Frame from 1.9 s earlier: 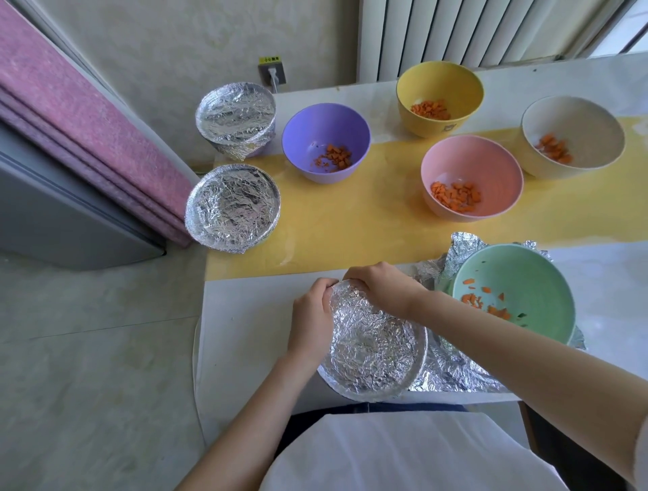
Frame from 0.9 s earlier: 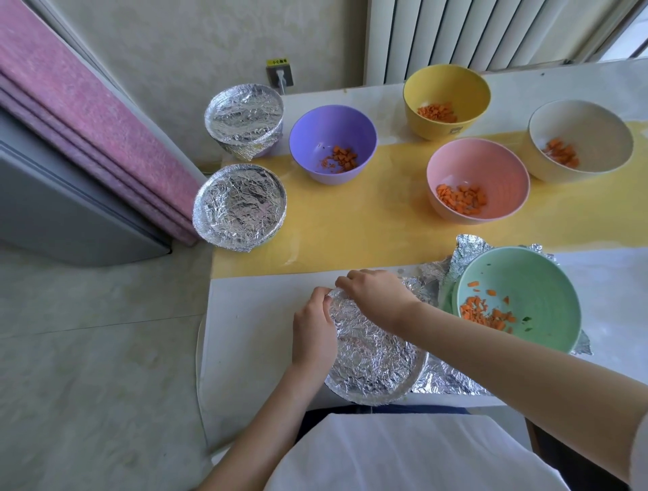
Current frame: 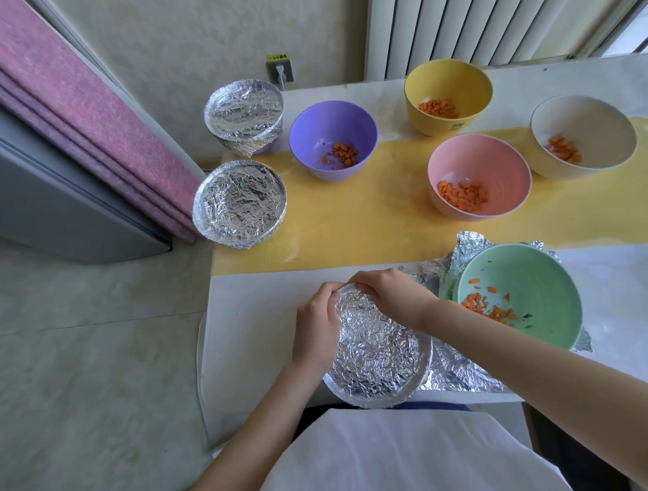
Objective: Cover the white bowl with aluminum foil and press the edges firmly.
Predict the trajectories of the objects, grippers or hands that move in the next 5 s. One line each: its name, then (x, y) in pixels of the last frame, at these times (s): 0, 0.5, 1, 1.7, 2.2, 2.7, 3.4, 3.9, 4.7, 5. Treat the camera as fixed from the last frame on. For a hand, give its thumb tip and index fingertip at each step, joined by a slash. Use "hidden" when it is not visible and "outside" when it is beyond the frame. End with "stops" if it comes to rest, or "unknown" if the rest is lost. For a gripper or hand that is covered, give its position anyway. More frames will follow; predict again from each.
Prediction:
foil-covered bowl: (376, 347) (368, 346) (369, 349) (364, 348) (359, 352) (357, 344) (353, 333) (357, 338) (354, 341) (355, 344)
left hand: (332, 292)/(343, 284) (327, 291)/(337, 285) (326, 295)/(336, 288) (317, 298)/(327, 290) (307, 304)/(316, 296) (300, 300)/(308, 292) (304, 288)/(313, 281) (307, 289)/(317, 276) (304, 293)/(314, 281) (303, 299)/(316, 281)
right hand: (358, 281)/(348, 283) (362, 278)/(343, 278) (355, 284)/(343, 281) (389, 293)/(351, 274) (357, 287)/(332, 280) (342, 278)/(320, 276) (352, 275)/(341, 268) (354, 274)/(326, 268) (345, 270)/(334, 275) (352, 282)/(325, 276)

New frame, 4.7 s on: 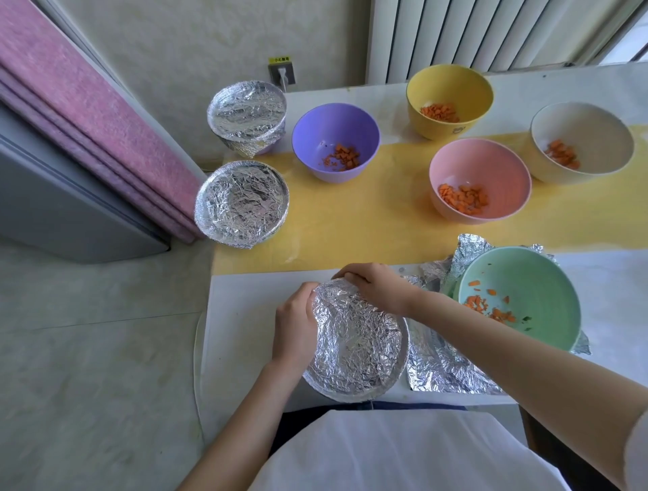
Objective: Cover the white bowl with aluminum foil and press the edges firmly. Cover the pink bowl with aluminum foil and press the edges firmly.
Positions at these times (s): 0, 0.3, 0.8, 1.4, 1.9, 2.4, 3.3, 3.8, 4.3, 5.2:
foil-covered bowl: (354, 342) (356, 345) (355, 339) (358, 345) (338, 327) (268, 300) (260, 300) stops
green bowl with diced carrots: (518, 300) (518, 300) (518, 300) (518, 300) (518, 300) (518, 300) (523, 310) (520, 313) (526, 316) (502, 296)
aluminum foil sheet: (449, 285) (449, 285) (449, 285) (449, 285) (449, 285) (449, 285) (449, 285) (449, 285) (470, 296) (414, 207)
left hand: (305, 293)/(315, 282) (304, 299)/(317, 281) (302, 298)/(305, 284) (304, 299)/(315, 291) (282, 293)/(293, 272) (206, 299)/(209, 283) (365, 313)/(377, 286) (418, 293)/(418, 286) (453, 287)/(450, 289) (351, 207)/(353, 208)
right hand: (346, 271)/(335, 275) (353, 283)/(326, 277) (351, 275)/(346, 275) (360, 281)/(340, 279) (332, 265)/(325, 260) (352, 267)/(352, 259) (497, 273)/(460, 249) (539, 264)/(514, 245) (566, 277)/(535, 246) (547, 257)/(519, 230)

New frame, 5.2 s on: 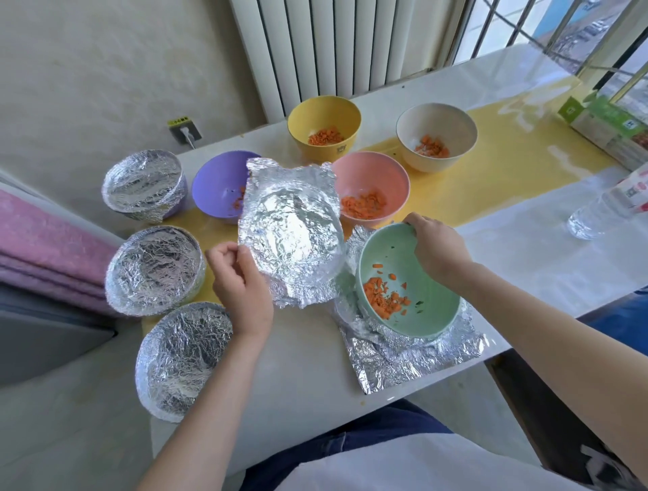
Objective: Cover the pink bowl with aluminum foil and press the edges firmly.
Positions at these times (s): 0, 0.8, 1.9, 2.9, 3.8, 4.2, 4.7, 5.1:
green bowl with diced carrots: (408, 281) (392, 292) stops
aluminum foil sheet: (292, 232) (255, 212) (291, 171) (246, 216) (246, 226) (256, 229) (258, 227) (261, 234)
purple bowl with diced carrots: (223, 185) (223, 185) (220, 193) hidden hidden hidden (265, 239) (264, 239)
left hand: (242, 247)/(243, 247) (206, 243)/(206, 242) (234, 226)/(237, 225) (237, 253)/(230, 256) (226, 249)/(210, 247) (224, 251)/(222, 261) (216, 252)/(220, 257) (220, 255)/(213, 255)
right hand: (431, 237)/(406, 221) (305, 194)/(319, 194) (338, 167)/(338, 181) (291, 208)/(302, 213) (295, 204)/(304, 215) (303, 207)/(313, 218) (312, 206)/(315, 213) (326, 219)/(327, 218)

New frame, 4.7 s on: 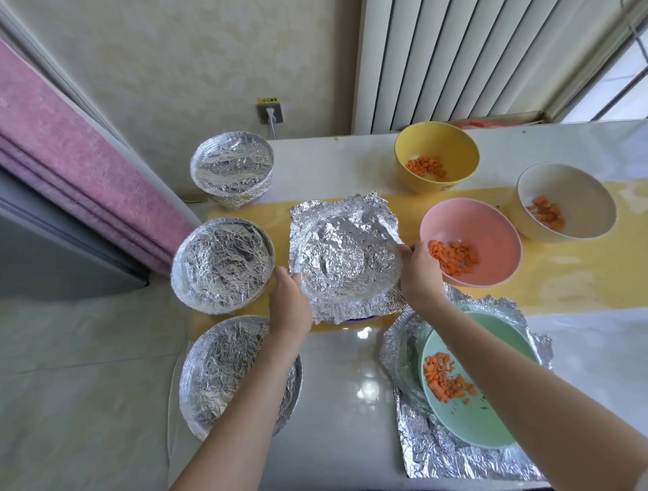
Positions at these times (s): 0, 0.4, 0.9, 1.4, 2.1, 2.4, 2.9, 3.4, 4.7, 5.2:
aluminum foil sheet: (346, 259) (347, 267) (351, 267) (345, 270) (348, 276) (350, 276) (351, 281) (347, 274) (336, 270) (339, 272)
left hand: (292, 270)/(293, 274) (295, 274)/(289, 272) (344, 277)/(343, 247) (334, 278)/(337, 246) (331, 247)/(324, 217) (329, 236)/(330, 211) (318, 234)/(322, 223) (297, 274)/(295, 232) (287, 256)/(288, 248) (282, 247)/(285, 235)
right hand: (405, 248)/(405, 255) (415, 266)/(414, 263) (407, 237)/(405, 234) (357, 257)/(350, 223) (357, 250)/(359, 222) (352, 224)/(344, 211) (358, 229)/(348, 227) (353, 229)/(353, 207) (368, 235)/(370, 253) (358, 222)/(356, 198)

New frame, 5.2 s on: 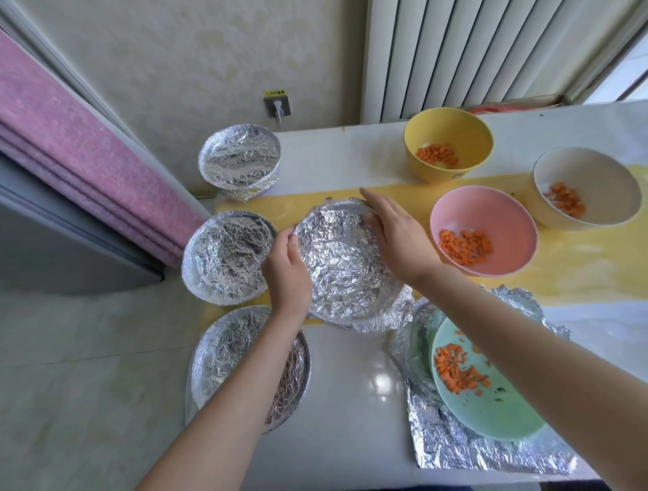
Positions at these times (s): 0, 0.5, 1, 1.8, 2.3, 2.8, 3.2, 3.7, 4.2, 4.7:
aluminum foil sheet: (347, 263) (348, 332) (368, 428) (344, 472) (341, 457) (345, 460) (372, 464) (377, 464) (380, 468) (384, 472)
purple bowl with diced carrots: (347, 265) (348, 339) (367, 439) (343, 483) (340, 468) (345, 471) (372, 474) (377, 473) (380, 476) (384, 481)
left hand: (290, 238)/(293, 227) (291, 286)/(296, 266) (310, 356)/(319, 329) (274, 469)/(277, 440) (274, 466)/(274, 438) (279, 452)/(283, 423) (312, 421)/(321, 398) (312, 419)/(323, 396) (317, 417)/(324, 396) (317, 422)/(324, 395)
right hand: (367, 211)/(364, 187) (357, 264)/(351, 255) (351, 334)/(330, 319) (397, 455)/(407, 409) (403, 443)/(401, 409) (381, 426)/(384, 384) (357, 387)/(347, 368) (363, 380)/(339, 371) (349, 381)/(324, 376) (345, 389)/(331, 383)

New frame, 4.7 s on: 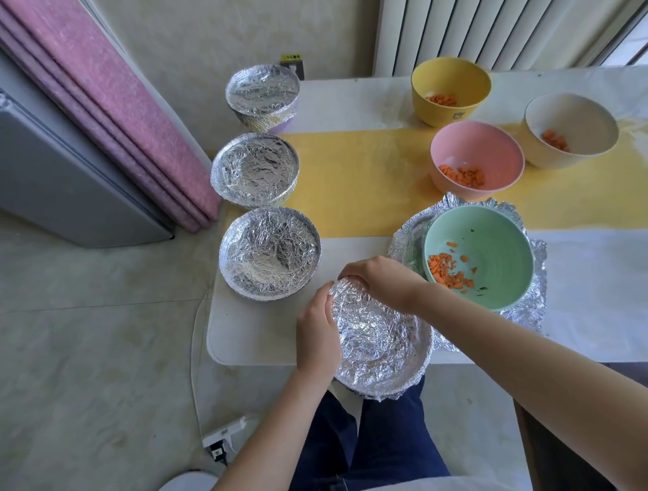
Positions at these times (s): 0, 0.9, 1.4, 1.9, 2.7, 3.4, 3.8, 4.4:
left hand: (324, 295)/(331, 279) (323, 292)/(324, 276) (325, 294)/(322, 270) (325, 293)/(335, 279) (327, 289)/(335, 281) (321, 295)/(332, 281) (318, 301)/(330, 280) (325, 310)/(332, 283)
right hand: (349, 274)/(337, 273) (354, 270)/(343, 272) (360, 277)/(349, 282) (361, 275)/(350, 271) (367, 272)/(350, 272) (362, 272)/(352, 271) (366, 271)/(336, 265) (352, 276)/(334, 276)

